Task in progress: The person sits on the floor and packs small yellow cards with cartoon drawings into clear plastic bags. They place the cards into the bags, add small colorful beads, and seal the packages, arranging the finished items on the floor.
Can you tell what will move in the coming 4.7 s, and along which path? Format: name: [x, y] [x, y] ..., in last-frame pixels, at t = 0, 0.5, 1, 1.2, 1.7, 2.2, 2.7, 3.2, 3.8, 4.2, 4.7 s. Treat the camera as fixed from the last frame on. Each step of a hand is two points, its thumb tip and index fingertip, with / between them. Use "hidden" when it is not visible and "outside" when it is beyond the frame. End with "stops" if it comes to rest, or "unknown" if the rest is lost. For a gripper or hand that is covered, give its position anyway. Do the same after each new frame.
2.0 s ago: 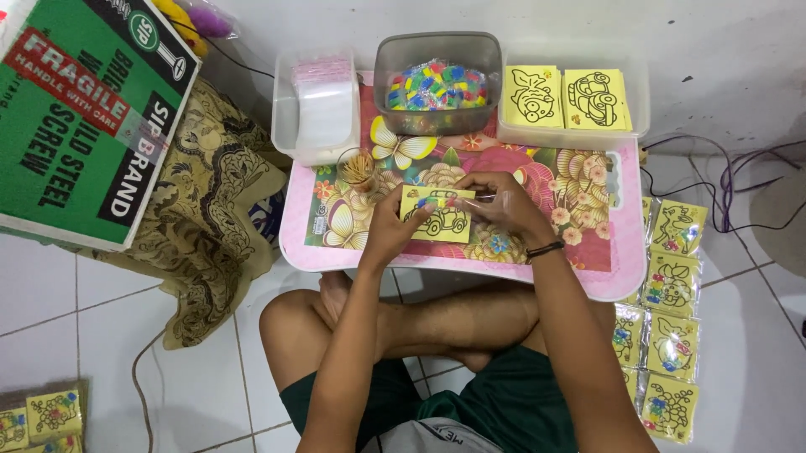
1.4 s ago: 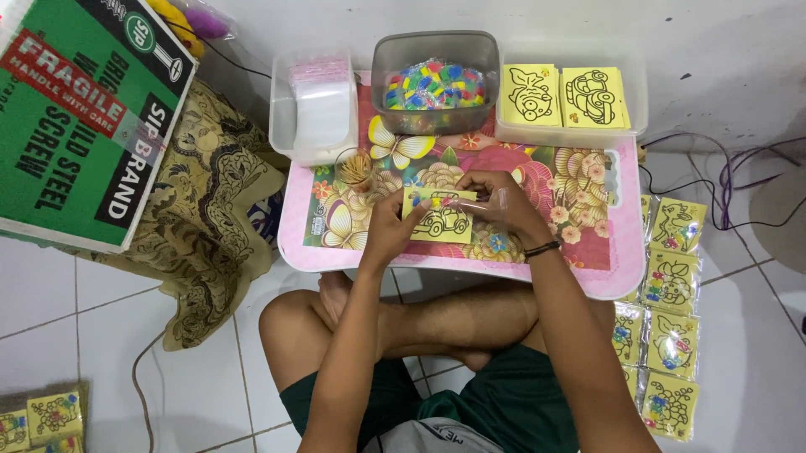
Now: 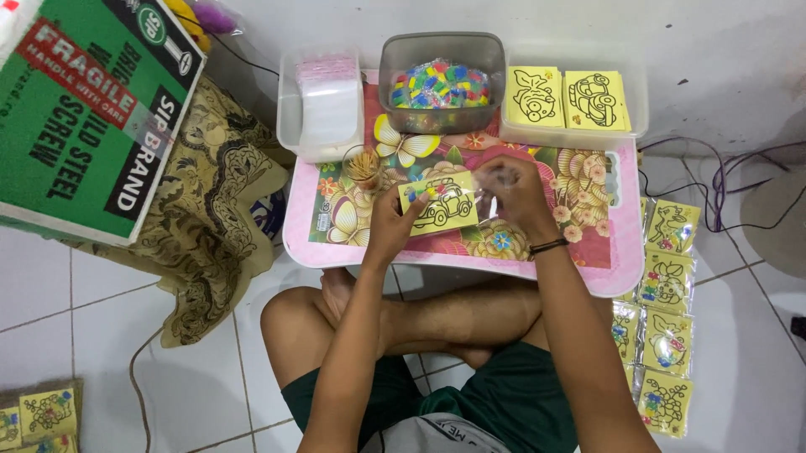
clear bag with yellow car card and beads: [438, 204] [423, 195] [421, 202] [421, 204] [418, 205] [418, 204] [423, 200] stops
thin wooden stick: hidden hidden hidden hidden hidden [362, 143] [460, 116] [517, 150] [515, 174] [466, 185] [455, 190]
left hand: [423, 196]/[422, 197] [410, 187]/[407, 189] [406, 193]/[406, 184] [405, 193]/[405, 181] [407, 193]/[407, 182] [406, 195]/[406, 185] [410, 192]/[409, 193] [409, 191]/[404, 192] [406, 192]/[404, 191] [404, 190]/[404, 189] [428, 210]/[410, 187]
right hand: [474, 179]/[475, 170] [471, 123]/[465, 113] [396, 164]/[360, 161] [382, 163]/[368, 163] [374, 157]/[370, 150] [372, 156]/[365, 147] [469, 131]/[464, 123] [522, 174]/[525, 167] [513, 174]/[517, 179] [458, 195]/[461, 188] [451, 198]/[457, 191]

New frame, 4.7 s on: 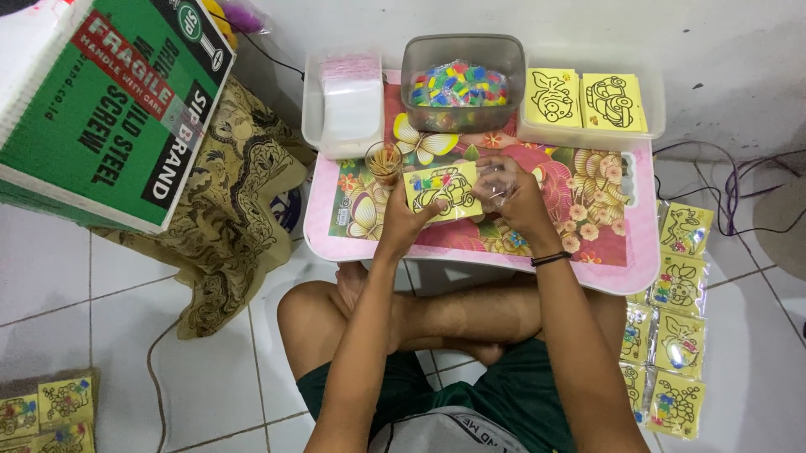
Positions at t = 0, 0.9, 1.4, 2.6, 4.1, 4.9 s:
clear bag with yellow car card and beads: [443, 193] [438, 187] [457, 213] [463, 234] [466, 220] [467, 203]
left hand: [447, 205]/[429, 183] [444, 200]/[423, 180] [442, 202]/[434, 180] [433, 189]/[426, 175] [446, 196]/[441, 188] [437, 193]/[438, 187]
right hand: [470, 194]/[475, 187] [471, 200]/[496, 147] [485, 183]/[505, 146] [479, 196]/[491, 162] [485, 191]/[487, 194] [492, 189]/[493, 182]

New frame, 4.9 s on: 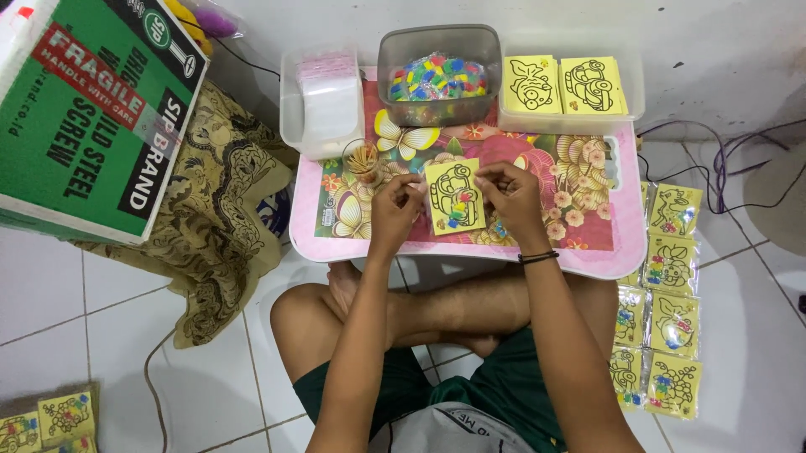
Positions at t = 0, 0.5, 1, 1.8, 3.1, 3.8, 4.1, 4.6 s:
clear bag with yellow car card and beads: [455, 196] [512, 183] [681, 199] [656, 206] [643, 201] stops
left hand: [423, 188]/[424, 182] [423, 185]/[426, 181] [429, 180]/[431, 173] [422, 181]/[426, 181] [428, 189]/[433, 189] [423, 190]/[427, 190] [424, 195]/[420, 203] [424, 198]/[420, 203]
right hand: [478, 180]/[478, 173] [536, 174]/[538, 160] [690, 207]/[719, 186] [673, 215]/[680, 202] [708, 124]/[706, 110] [313, 104]/[322, 110] [305, 112]/[345, 132] [305, 111]/[337, 127]

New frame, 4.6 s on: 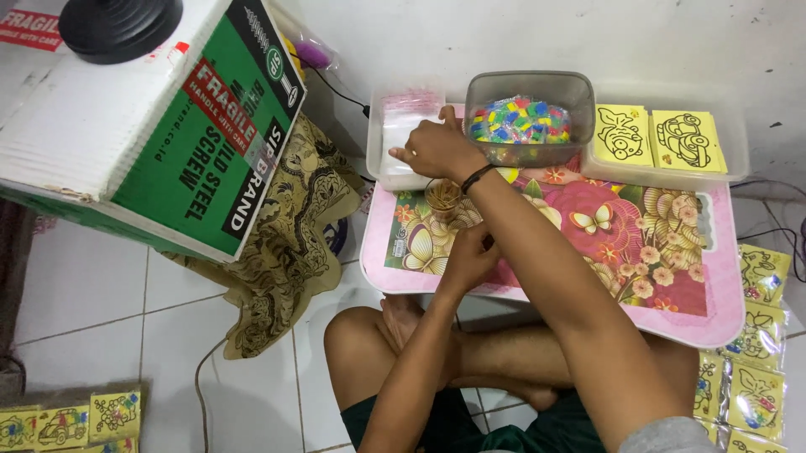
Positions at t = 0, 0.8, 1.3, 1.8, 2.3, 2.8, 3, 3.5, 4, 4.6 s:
clear plastic bag: [405, 136] [527, 229] [535, 261] [541, 270] [543, 264] [540, 264] stops
yellow cartoon vehicle card: [686, 140] [686, 140] [686, 140] [686, 140] [686, 140] [686, 140] [686, 140] [674, 138] [673, 141] [626, 199]
left hand: [505, 244]/[500, 249] [494, 218]/[511, 205] [534, 227]/[533, 228] [537, 238]/[530, 232] [539, 240]/[542, 237] [538, 243]/[534, 239] [542, 242]/[534, 238] [549, 245]/[540, 243] [546, 245]/[539, 244] [542, 240]/[538, 238]
right hand: [396, 149]/[421, 164] [602, 206]/[575, 212] [599, 216]/[557, 220] [578, 235]/[558, 233] [562, 233]/[563, 231] [596, 209]/[578, 218] [611, 201]/[605, 205] [662, 164]/[677, 155] [694, 150]/[684, 153] [670, 200]/[671, 184]

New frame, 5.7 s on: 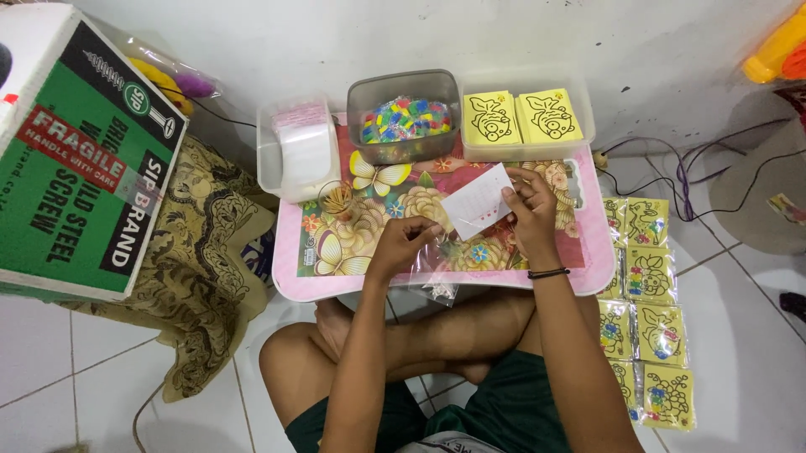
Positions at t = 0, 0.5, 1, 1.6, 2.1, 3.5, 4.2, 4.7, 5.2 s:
clear plastic bag: [437, 263] [431, 265] [430, 247] [426, 219] [420, 212] [438, 206] [445, 208] [450, 209] [443, 210]
yellow cartoon vehicle card: [480, 201] [472, 215] [477, 213] [481, 194] [473, 205] [449, 206] [449, 208] [446, 209] [438, 209]
left hand: [438, 231]/[440, 235] [440, 233]/[440, 240] [424, 221]/[442, 231] [383, 200]/[421, 191] [426, 215]/[409, 191] [431, 221]/[424, 210] [437, 226]/[429, 212] stops
right hand: [504, 188]/[510, 170] [489, 201]/[486, 181] [488, 210]/[489, 187] [501, 212]/[497, 203] [482, 211]/[483, 198] [486, 200]/[486, 185] [481, 207]/[486, 198] [482, 208]/[485, 199] [478, 208]/[476, 199]

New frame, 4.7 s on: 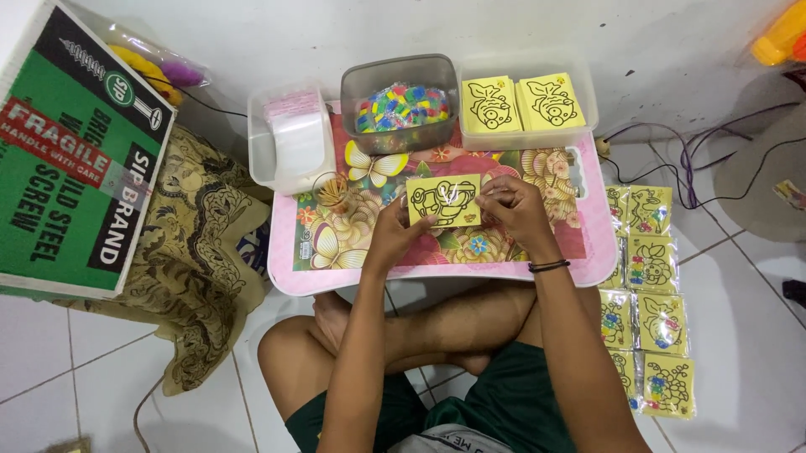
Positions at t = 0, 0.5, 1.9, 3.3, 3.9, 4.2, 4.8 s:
small packet of colorful beads: hidden hidden hidden hidden [406, 112] [414, 108] [475, 105]
left hand: [435, 221]/[427, 208] [434, 219]/[424, 209] [402, 196]/[419, 213] [423, 212]/[415, 215] stops
right hand: [480, 200]/[483, 190] [476, 200]/[474, 191] [486, 203]/[487, 172] [512, 136]/[524, 128] [427, 105]/[408, 114] [423, 112]/[421, 109] [485, 112]/[488, 98]

